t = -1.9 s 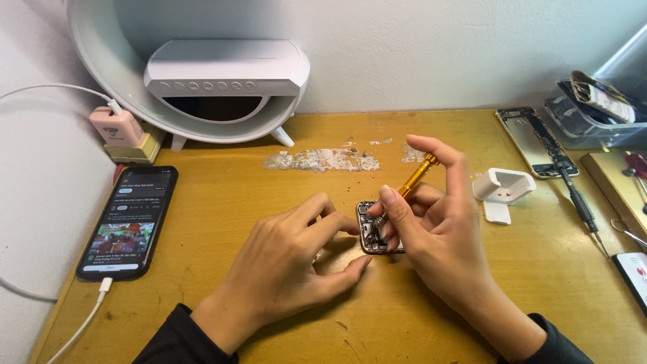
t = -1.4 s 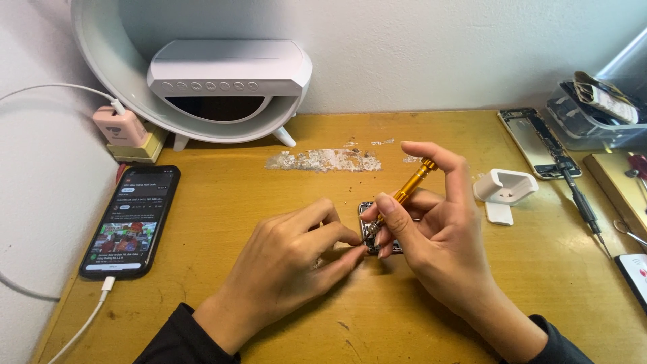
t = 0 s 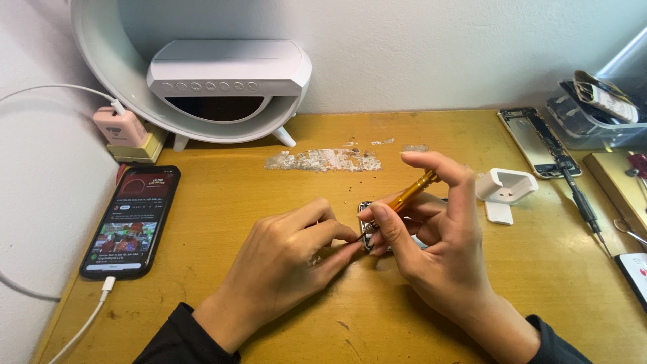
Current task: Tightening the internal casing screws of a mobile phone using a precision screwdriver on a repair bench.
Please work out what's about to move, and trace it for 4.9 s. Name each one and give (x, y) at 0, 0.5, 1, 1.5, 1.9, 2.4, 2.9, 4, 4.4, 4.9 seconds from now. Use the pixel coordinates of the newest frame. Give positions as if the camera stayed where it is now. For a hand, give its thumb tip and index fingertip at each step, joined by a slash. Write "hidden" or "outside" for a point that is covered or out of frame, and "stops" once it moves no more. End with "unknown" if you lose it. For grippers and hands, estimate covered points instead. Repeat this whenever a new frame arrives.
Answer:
gold precision screwdriver: (400, 201) (400, 200) (400, 201) (397, 201) (396, 201) (388, 207) (386, 206) (402, 200) (377, 212) (377, 212)
left hand: (355, 242)/(351, 243) (357, 245)/(351, 242) (354, 245)/(350, 243) (365, 256)/(357, 244) (366, 261)/(353, 253) (368, 271)/(357, 259) (367, 268)/(356, 261) (362, 259)/(367, 233) (314, 242)/(325, 220) (317, 241)/(326, 219)
right hand: (376, 211)/(408, 164) (378, 210)/(409, 163) (378, 211)/(408, 164) (377, 207)/(395, 166) (377, 208)/(392, 167) (377, 218)/(374, 174) (373, 212)/(363, 173) (378, 212)/(417, 149) (356, 226)/(375, 186) (355, 228)/(373, 194)

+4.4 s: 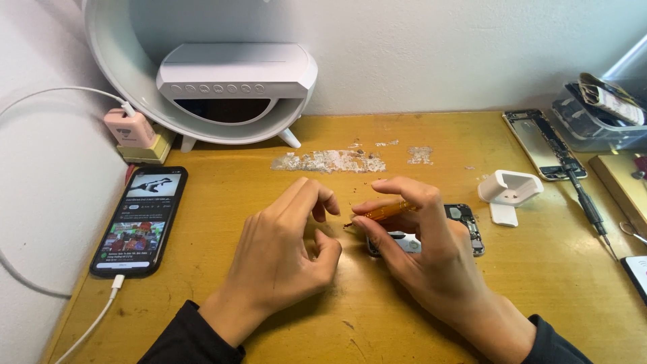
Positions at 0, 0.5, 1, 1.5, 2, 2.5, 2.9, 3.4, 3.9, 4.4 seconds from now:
gold precision screwdriver: (382, 212) (382, 213) (401, 205) stops
left hand: (319, 241)/(330, 220) (322, 241)/(332, 219) (355, 235)/(342, 222) (352, 233)/(345, 229) stops
right hand: (360, 226)/(380, 187) (360, 228)/(378, 194) (374, 216)/(409, 176) stops

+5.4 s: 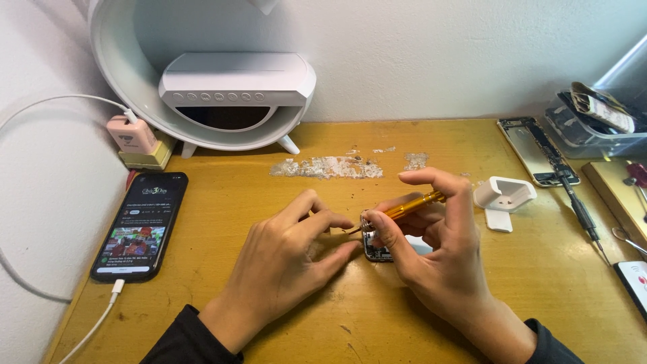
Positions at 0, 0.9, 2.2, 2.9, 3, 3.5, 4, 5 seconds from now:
gold precision screwdriver: (398, 211) (406, 217) (391, 227) (389, 225) (387, 230) (395, 204) (378, 210) (400, 204)
left hand: (358, 246)/(348, 229) (370, 272)/(362, 254) (368, 268)/(357, 261) (365, 272)/(351, 266) (365, 270)/(350, 269) (324, 235)/(329, 217) (332, 239)/(334, 221) (350, 239)/(344, 234)
right hand: (373, 222)/(406, 181) (384, 227)/(412, 174) (368, 241)/(381, 196) (369, 235)/(377, 193) (371, 238)/(375, 199) (373, 210)/(410, 152) (357, 218)/(374, 168) (374, 214)/(405, 164)

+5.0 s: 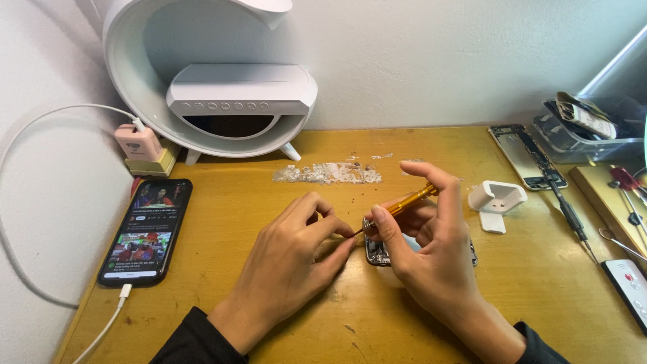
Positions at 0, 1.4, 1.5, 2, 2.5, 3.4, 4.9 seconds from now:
gold precision screwdriver: (399, 207) (395, 209) (396, 209) (396, 209) (397, 208) (413, 226) (397, 222)
right hand: (376, 217)/(403, 170) (372, 219)/(400, 173) (371, 218)/(399, 173) (371, 219)/(399, 174) (374, 218)/(402, 173) (394, 232)/(413, 188) (379, 239)/(369, 200)

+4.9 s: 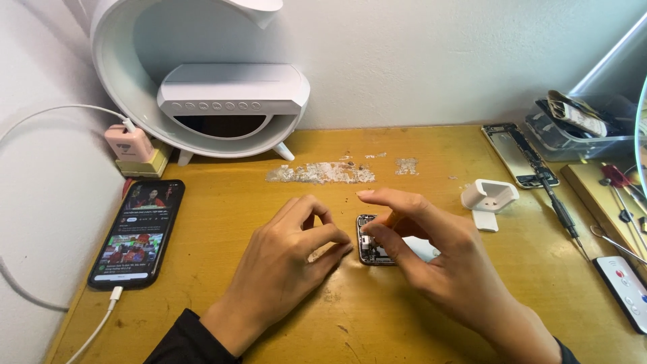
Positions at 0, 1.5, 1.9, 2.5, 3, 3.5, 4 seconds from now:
gold precision screwdriver: (389, 221) (391, 234) (391, 234) (399, 231) (397, 231) (386, 228) (379, 228)
left hand: (349, 246)/(338, 246) (348, 252)/(339, 247) (351, 252)/(341, 246) (351, 251)/(341, 243) (352, 251)/(343, 246) (353, 250)/(344, 244) (192, 210)/(128, 181)
right hand: (371, 239)/(361, 199) (363, 248)/(392, 212) (363, 249)/(392, 211) (372, 240)/(404, 199) (375, 236)/(395, 195) (369, 240)/(372, 192) (365, 241)/(357, 200)

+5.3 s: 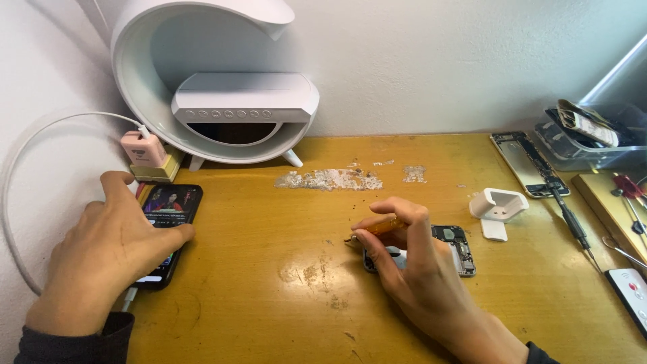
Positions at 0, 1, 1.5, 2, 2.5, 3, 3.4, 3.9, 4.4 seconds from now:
gold precision screwdriver: (378, 229) (378, 229) (389, 228) (418, 228) (423, 237) (423, 238) (421, 238) (421, 238) (412, 240)
left hand: (190, 227)/(128, 197) (193, 227)/(129, 189) (189, 230)/(123, 187) (200, 212)/(143, 181) (368, 280)/(367, 256) (366, 267)/(363, 262) (368, 266)/(361, 264) (367, 274)/(363, 260) (378, 298)/(368, 268)
right hand: (361, 241)/(380, 209) (363, 240)/(379, 212) (370, 240)/(390, 203) (401, 232)/(427, 192) (412, 233)/(436, 195) (412, 232)/(436, 196) (409, 234)/(433, 197) (408, 236)/(432, 198) (397, 249)/(413, 208)

